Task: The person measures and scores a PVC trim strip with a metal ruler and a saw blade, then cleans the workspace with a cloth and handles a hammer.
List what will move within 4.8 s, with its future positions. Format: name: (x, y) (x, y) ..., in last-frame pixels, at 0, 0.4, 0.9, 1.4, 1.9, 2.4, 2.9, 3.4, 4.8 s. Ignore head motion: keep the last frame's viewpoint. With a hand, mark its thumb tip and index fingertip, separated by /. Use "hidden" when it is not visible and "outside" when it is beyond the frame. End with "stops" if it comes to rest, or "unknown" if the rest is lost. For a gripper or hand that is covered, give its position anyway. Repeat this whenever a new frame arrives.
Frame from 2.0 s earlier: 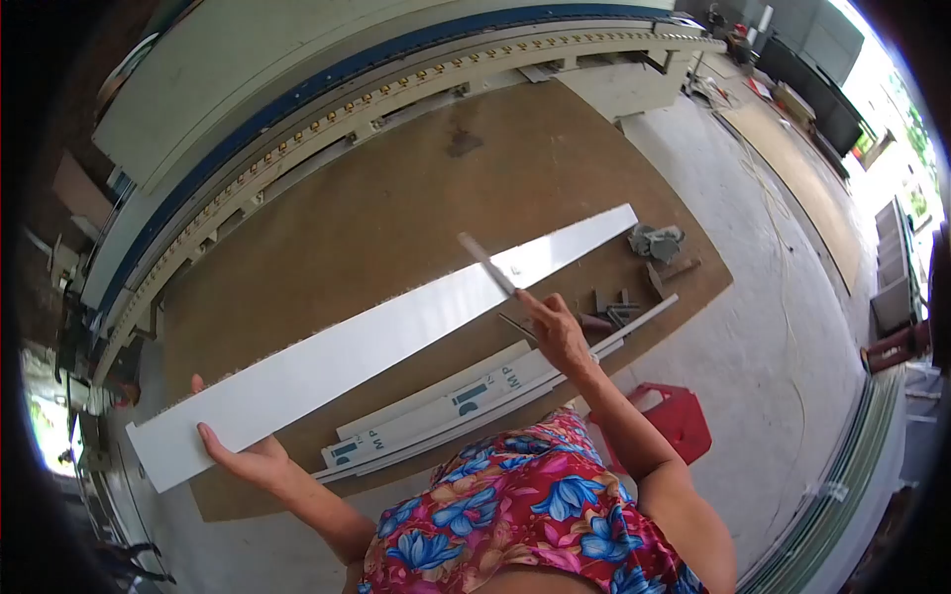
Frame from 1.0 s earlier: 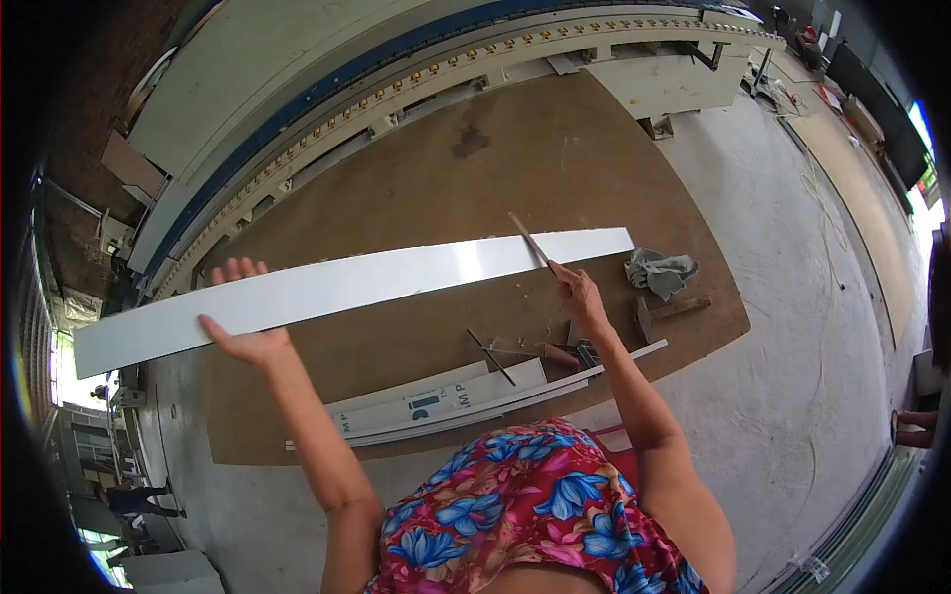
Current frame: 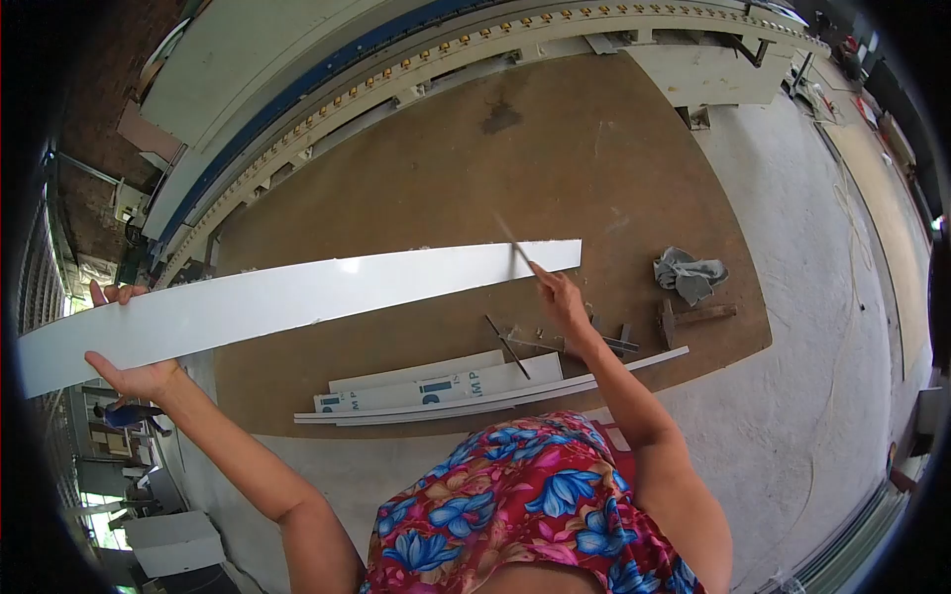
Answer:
long white PVC trim strip: (312, 293) (322, 295) (332, 297) (340, 298) (347, 299) (355, 308) (357, 305) (347, 308) (335, 309)
saw blade with cloth-wrapped handle: (530, 264) (533, 262) (565, 255) (565, 251) (585, 252) (564, 249) (591, 253) (589, 254) (581, 263)
left hand: (90, 355)/(101, 283) (94, 358)/(102, 289) (102, 356)/(107, 295) (102, 348)/(106, 289) (109, 347)/(105, 294) (102, 367)/(95, 309) (101, 366)/(91, 306) (104, 374)/(98, 314) (103, 360)/(113, 310)
right hand: (544, 288)/(536, 265) (550, 282)/(542, 261) (571, 272)/(566, 253) (578, 267)/(571, 252) (589, 262)/(584, 250) (583, 264)/(570, 249) (605, 265)/(594, 251) (596, 271)/(591, 255) (583, 280)/(581, 263)

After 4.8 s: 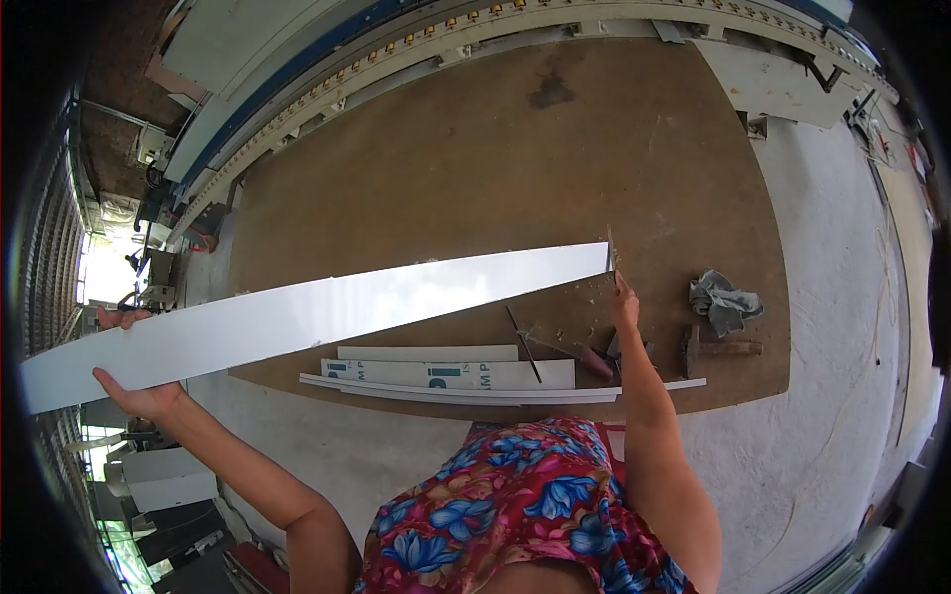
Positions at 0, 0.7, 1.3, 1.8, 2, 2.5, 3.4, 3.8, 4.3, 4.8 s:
long white PVC trim strip: (342, 306) (340, 312) (327, 319) (325, 327) (324, 330) (323, 338) (313, 364) (242, 397) (128, 447) (128, 430)
saw blade with cloth-wrapped handle: (615, 270) (612, 270) (585, 293) (580, 297) (580, 297) (588, 299) (566, 336) (526, 356) (478, 377) (443, 390)
left hand: (99, 369)/(107, 309) (99, 385)/(103, 320) (98, 400)/(98, 330) unknown
right hand: (615, 288)/(615, 269) (612, 285)/(612, 268) (588, 291)/(586, 269) (583, 291)/(585, 267) (583, 290)/(584, 265) (591, 290)/(584, 265) (575, 330)/(556, 303) (540, 364)/(523, 331) (481, 388)/(471, 346) (438, 397)/(441, 356)

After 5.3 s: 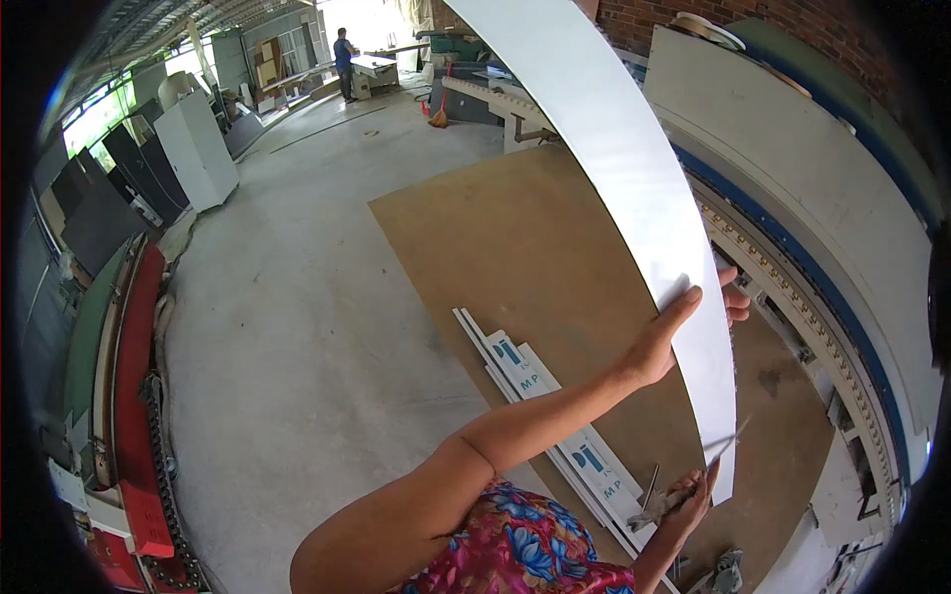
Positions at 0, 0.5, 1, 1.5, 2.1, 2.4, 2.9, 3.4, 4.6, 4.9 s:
long white PVC trim strip: (654, 208) (617, 194) (584, 192) (570, 198) (593, 263) (604, 278) (615, 280) (613, 284) (627, 334) (620, 360)
saw blade with cloth-wrapped handle: (698, 478) (683, 466) (669, 449) (666, 450) (654, 440) (629, 378) (631, 354) (624, 345) (662, 439) (654, 460)
left hand: (695, 285)/(731, 273) (668, 283)/(685, 260) (644, 278)/(649, 251) (585, 277)/(637, 249) (541, 248)/(611, 236) (538, 245)/(606, 231) (544, 238)/(592, 215) (541, 238)/(583, 216) (531, 261)/(576, 232) (519, 280)/(559, 252)
right hand: (704, 474)/(722, 458) (692, 461)/(709, 449) (676, 446)/(697, 429) (674, 443)/(692, 426) (661, 438)/(680, 422) (633, 384)/(652, 357) (637, 352)/(655, 329) (629, 344)/(652, 320) (670, 437)/(689, 421) (663, 456)/(677, 429)

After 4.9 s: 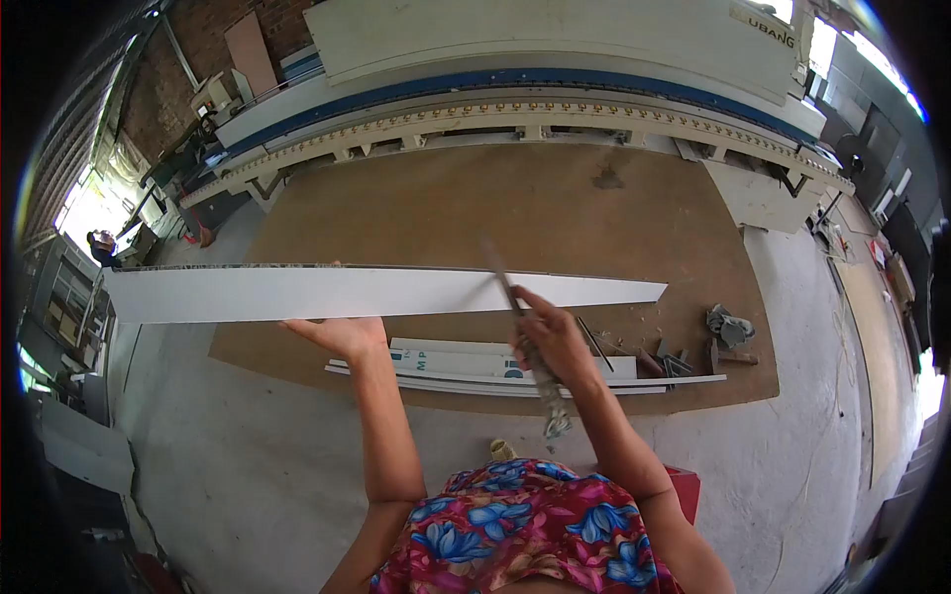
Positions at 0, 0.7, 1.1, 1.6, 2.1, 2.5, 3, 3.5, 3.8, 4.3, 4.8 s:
long white PVC trim strip: (409, 291) (407, 324) (388, 339) (349, 336) (317, 327) (316, 308) (304, 291) (289, 285) (296, 288) (290, 298) (301, 298)
saw blade with cloth-wrapped handle: (523, 330) (493, 372) (475, 362) (419, 362) (352, 353) (339, 338) (312, 309) (292, 305) (300, 309) (272, 328) (245, 321)
left hand: (277, 316)/(294, 267) (281, 364)/(292, 303) (272, 386)/(281, 320) (222, 346)/(241, 325) (229, 328)/(255, 307) (232, 308)/(256, 285) (223, 287)/(251, 260) (249, 277)/(265, 268) (265, 286)/(276, 279) (269, 303)/(271, 295) (276, 307)/(281, 300)
right hand: (524, 320)/(518, 290) (498, 371)/(493, 327) (482, 363)/(485, 327) (415, 355)/(421, 327) (348, 344)/(358, 316) (335, 327)/(342, 302) (311, 309)/(318, 283) (294, 305)/(303, 283) (298, 310)/(308, 289) (268, 325)/(279, 305) (244, 326)/(250, 305)

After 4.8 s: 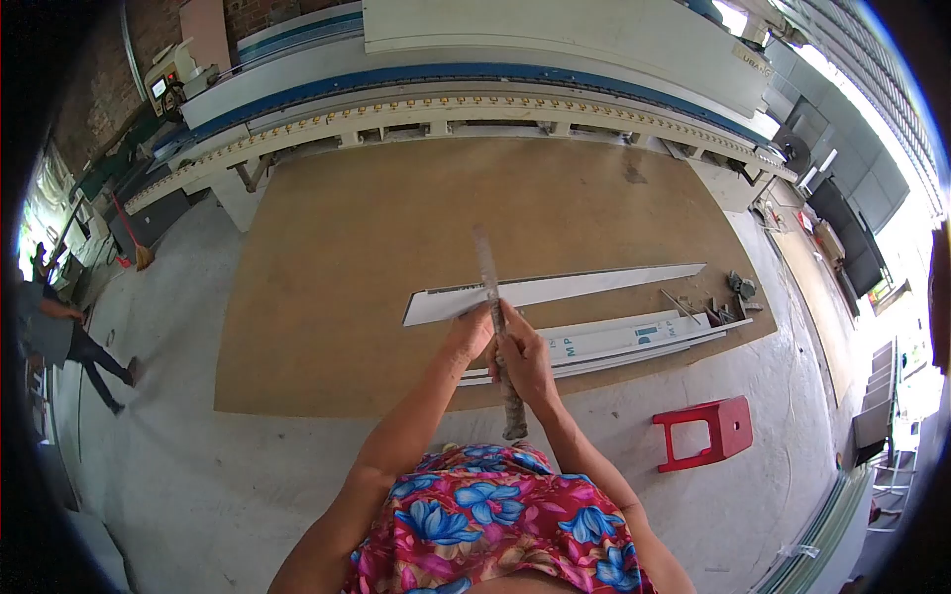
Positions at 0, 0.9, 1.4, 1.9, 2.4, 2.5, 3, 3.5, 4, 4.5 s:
long white PVC trim strip: (562, 285) (573, 289) (566, 294) (553, 293) (554, 285) (555, 285) (553, 289) (557, 293) (551, 300) (535, 293)
saw blade with cloth-wrapped handle: (499, 330) (503, 328) (552, 309) (556, 287) (553, 317) (550, 319) (521, 332) (491, 343) (450, 357) (450, 342)
left hand: (497, 306)/(496, 295) (496, 315)/(510, 321) (505, 313)/(522, 316) (482, 317)/(491, 325) (428, 314)/(439, 314) (429, 313)/(440, 313) (433, 323)/(444, 317) (430, 322)/(440, 320) (429, 330)/(439, 316) (422, 320)/(432, 319)
right hand: (504, 337)/(502, 303) (514, 333)/(510, 299) (552, 304)/(556, 274) (546, 280)/(545, 285) (559, 304)/(558, 282) (553, 306)/(552, 287) (524, 332)/(535, 306) (494, 350)/(495, 318) (456, 371)/(455, 332) (452, 356)/(459, 324)

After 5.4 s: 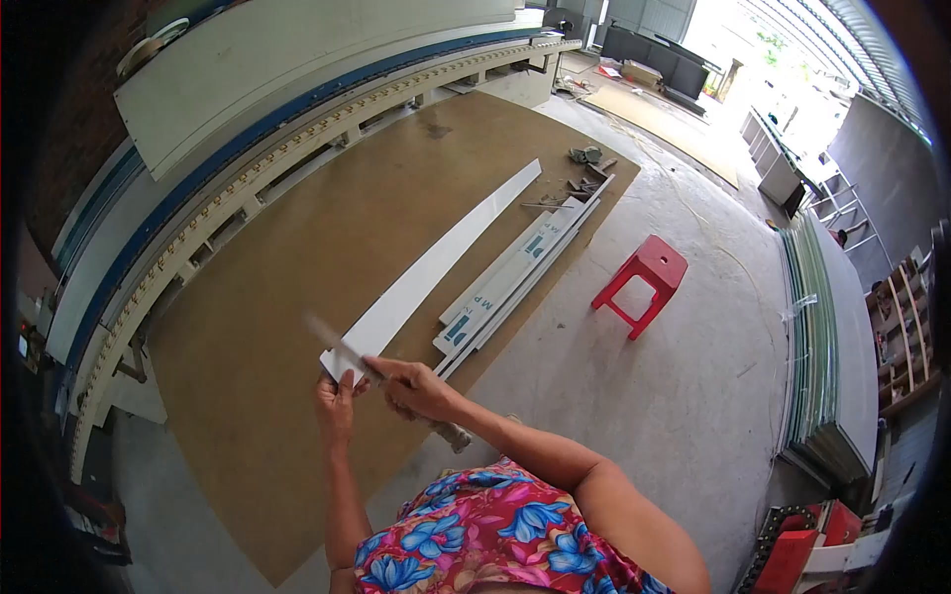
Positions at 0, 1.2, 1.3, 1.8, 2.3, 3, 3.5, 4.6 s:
long white PVC trim strip: (438, 260) (428, 264) (430, 264) (439, 243) (449, 214) (460, 172) (389, 207) (336, 239)
saw blade with cloth-wrapped handle: (383, 382) (400, 362) (418, 361) (423, 323) (493, 231) (509, 170) (375, 263) (410, 251)
left hand: (348, 369)/(356, 364) (336, 382)/(329, 369) (337, 385)/(320, 371) (333, 359)/(319, 339) (322, 314)/(304, 298) (346, 235)/(334, 228) (239, 302)/(240, 303) (47, 345)/(41, 322)
right hand: (393, 378)/(372, 353) (401, 364)/(391, 343) (417, 362)/(411, 341) (448, 339)/(423, 318) (503, 244)/(490, 226) (514, 191)/(513, 169) (401, 282)/(375, 255) (424, 273)/(410, 245)

